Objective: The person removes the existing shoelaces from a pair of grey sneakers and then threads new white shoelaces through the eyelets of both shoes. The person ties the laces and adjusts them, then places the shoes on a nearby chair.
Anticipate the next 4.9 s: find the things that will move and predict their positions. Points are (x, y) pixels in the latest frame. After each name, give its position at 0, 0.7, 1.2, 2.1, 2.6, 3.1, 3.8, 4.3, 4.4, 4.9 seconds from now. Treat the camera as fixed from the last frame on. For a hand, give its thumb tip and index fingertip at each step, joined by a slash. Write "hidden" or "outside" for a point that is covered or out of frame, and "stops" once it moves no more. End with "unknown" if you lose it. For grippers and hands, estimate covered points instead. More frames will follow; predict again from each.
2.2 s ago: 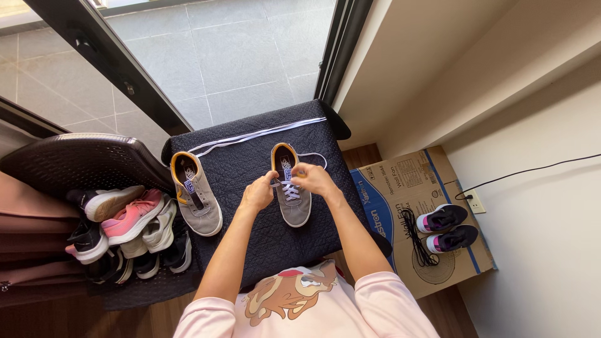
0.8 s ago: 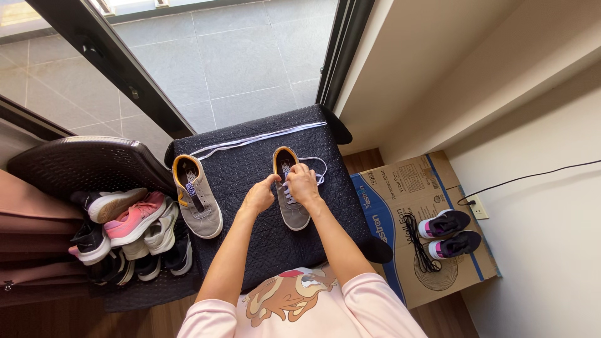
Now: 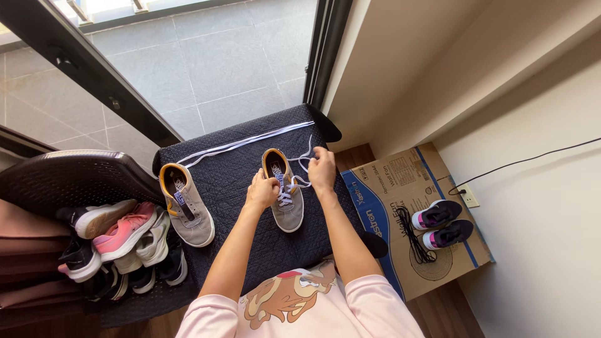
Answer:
old white shoelace: (294, 182) (288, 189) (288, 191) (287, 191) (285, 192) (287, 193) (280, 190) (287, 194) (286, 194) (279, 196)
left hand: (278, 186)/(278, 182) (278, 189)/(283, 182) (285, 185)/(282, 181) (284, 187)/(283, 184) (274, 180)/(274, 172) (278, 182)/(278, 180) (233, 181)/(237, 179) (281, 186)/(282, 187) (277, 187)/(279, 186) (250, 169)/(240, 157)
right hand: (313, 157)/(315, 151) (290, 176)/(292, 177) stops

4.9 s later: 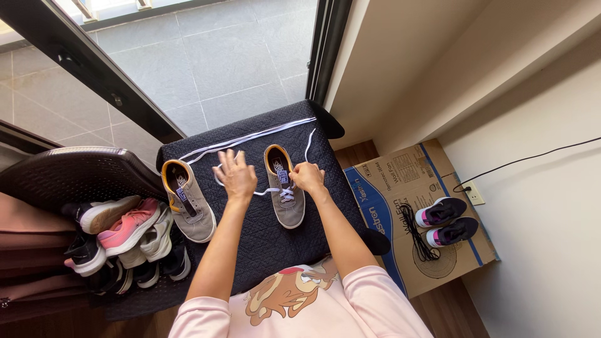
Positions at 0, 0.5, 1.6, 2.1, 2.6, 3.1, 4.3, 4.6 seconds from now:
left hand: (251, 166)/(241, 154) (280, 181)/(265, 177) (272, 183)/(269, 180) stops
right hand: (290, 175)/(293, 175) (286, 175)/(292, 172) (286, 180)/(287, 177) (279, 185)/(280, 185) (292, 174)/(288, 167) (290, 172)/(291, 171) (299, 165)/(296, 161) (279, 190)/(278, 186)

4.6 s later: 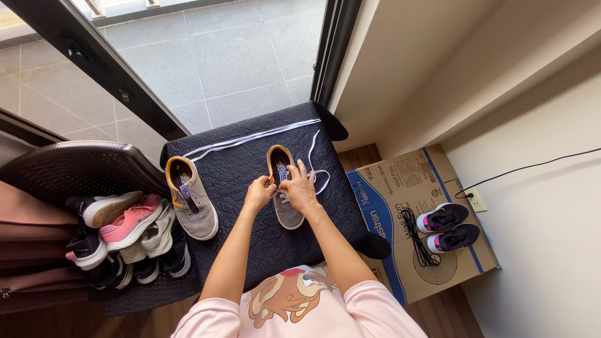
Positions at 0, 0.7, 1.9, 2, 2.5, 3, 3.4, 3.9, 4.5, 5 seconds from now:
left hand: (274, 185)/(272, 181) (273, 184)/(263, 172) (275, 189)/(279, 189) (271, 193)/(274, 194) (289, 190)/(288, 188) (268, 178)/(259, 173) (289, 189)/(289, 187) (265, 172)/(266, 175) (284, 183)/(283, 180) (288, 186)/(285, 186)
right hand: (281, 192)/(280, 188) (292, 173)/(297, 171) (293, 180)/(294, 179) stops

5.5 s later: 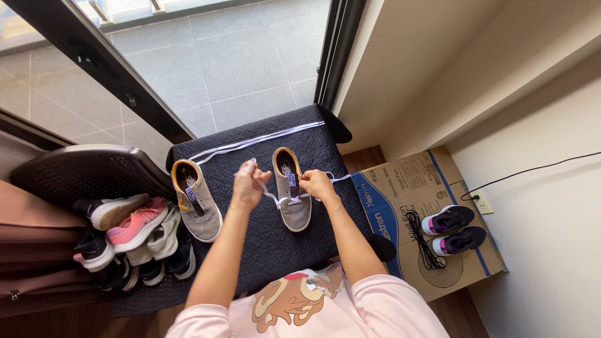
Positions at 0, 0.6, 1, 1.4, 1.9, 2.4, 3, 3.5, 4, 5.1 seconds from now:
grey sneaker with mustard collar: (292, 190) (290, 189) (289, 188) (292, 186) (282, 178) stops
old white shoelace: (288, 199) (290, 198) (291, 198) (294, 193) (285, 188) (284, 188) (288, 185) (295, 184) (298, 188) (303, 179)
left hand: (251, 161)/(255, 164) (289, 187)/(276, 184) (286, 190)/(276, 187) (281, 187)/(277, 185) (273, 180)/(269, 177) (274, 181)/(270, 177) (274, 181)/(270, 177) (274, 181)/(270, 176) (274, 182)/(270, 177) (286, 193)/(282, 184)
right hand: (302, 183)/(302, 181) (293, 197)/(292, 193) (291, 198)/(293, 195) (302, 191)/(300, 192) (283, 187)/(284, 186) (288, 187)/(287, 187) (295, 178)/(292, 180) (308, 172)/(309, 178) (282, 189)/(280, 183) (278, 176)/(292, 176)

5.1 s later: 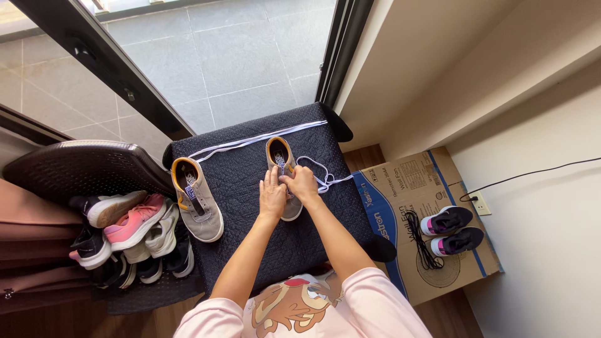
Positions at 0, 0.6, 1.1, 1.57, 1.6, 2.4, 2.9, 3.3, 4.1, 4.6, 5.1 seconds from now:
old white shoelace: (306, 182) (293, 188) (294, 190) (292, 191) (292, 191) (287, 197) stops
left hand: (288, 196)/(285, 187) (276, 189)/(279, 189) (288, 186)/(288, 185) (283, 183)/(286, 183) (283, 180)/(287, 180) (262, 172)/(264, 181) (273, 180)/(276, 180) (277, 192)/(269, 183) (278, 188)/(271, 185) (279, 190)/(269, 190) (281, 188)/(267, 185)
right hand: (281, 178)/(295, 179) (295, 174)/(298, 177) (291, 178)/(296, 179) (290, 180)/(294, 181) (290, 180)/(295, 181) (291, 182)/(293, 180) (292, 181)/(294, 179) (292, 181)/(294, 180) (287, 180)/(293, 179) (287, 201)/(285, 197) (286, 196)/(286, 194)

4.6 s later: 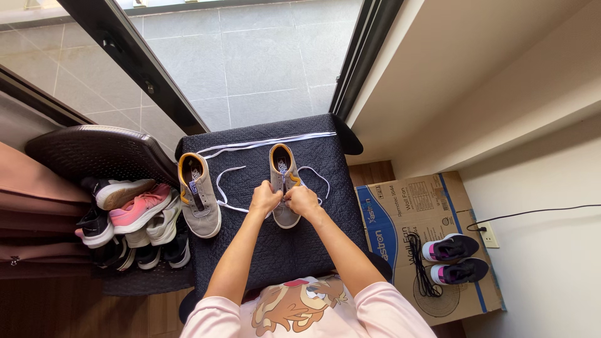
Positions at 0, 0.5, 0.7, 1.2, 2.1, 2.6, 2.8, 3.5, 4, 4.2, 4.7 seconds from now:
right hand: (286, 204)/(285, 199) (286, 199)/(286, 197) (286, 199)/(286, 197) (281, 204)/(282, 198) (282, 199)/(283, 195) (282, 202)/(284, 200) (280, 201)/(284, 201) (288, 190)/(286, 193) (283, 205)/(291, 202) (281, 198)/(285, 197) (293, 183)/(292, 185)

